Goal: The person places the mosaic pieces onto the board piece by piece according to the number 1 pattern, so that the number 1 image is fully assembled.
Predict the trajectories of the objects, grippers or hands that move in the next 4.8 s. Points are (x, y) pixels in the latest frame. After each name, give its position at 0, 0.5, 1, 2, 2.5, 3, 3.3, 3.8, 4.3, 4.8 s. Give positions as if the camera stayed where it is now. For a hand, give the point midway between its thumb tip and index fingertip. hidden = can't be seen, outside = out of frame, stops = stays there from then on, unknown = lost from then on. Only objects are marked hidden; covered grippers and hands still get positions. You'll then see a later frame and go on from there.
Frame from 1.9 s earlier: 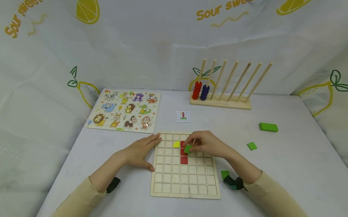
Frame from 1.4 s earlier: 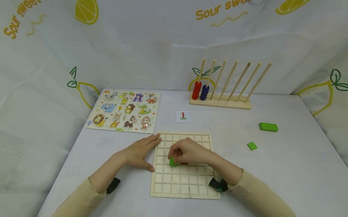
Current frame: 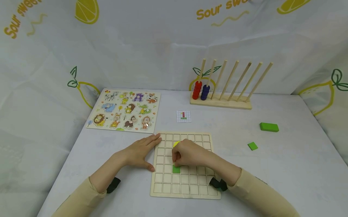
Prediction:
green square mosaic tile: (226, 175) (226, 175) (226, 175) (225, 173) (225, 170) (211, 157) (200, 152) (184, 156) (185, 167) (185, 169)
right hand: (179, 165) (201, 152) (225, 165) (232, 175) (231, 170) (214, 159) (203, 153) (187, 156) (188, 166) (189, 168)

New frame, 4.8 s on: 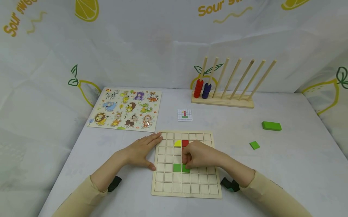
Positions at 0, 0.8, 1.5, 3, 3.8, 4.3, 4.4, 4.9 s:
green square mosaic tile: (254, 145) (254, 145) (254, 145) (254, 145) (255, 145) (250, 143) (246, 143) (228, 145)
right hand: (190, 168) (191, 168) (191, 160) (259, 145) (261, 147) (257, 143) (252, 143) (231, 145)

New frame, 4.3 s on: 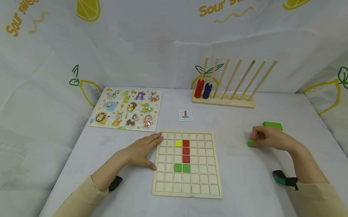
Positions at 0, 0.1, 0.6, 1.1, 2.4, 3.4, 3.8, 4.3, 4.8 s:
green square mosaic tile: (251, 143) (247, 143) (228, 145) (206, 153) (195, 168) stops
right hand: (258, 144) (253, 143) (231, 145) (210, 154) (200, 167) (210, 152) (225, 144) (240, 130) (242, 130)

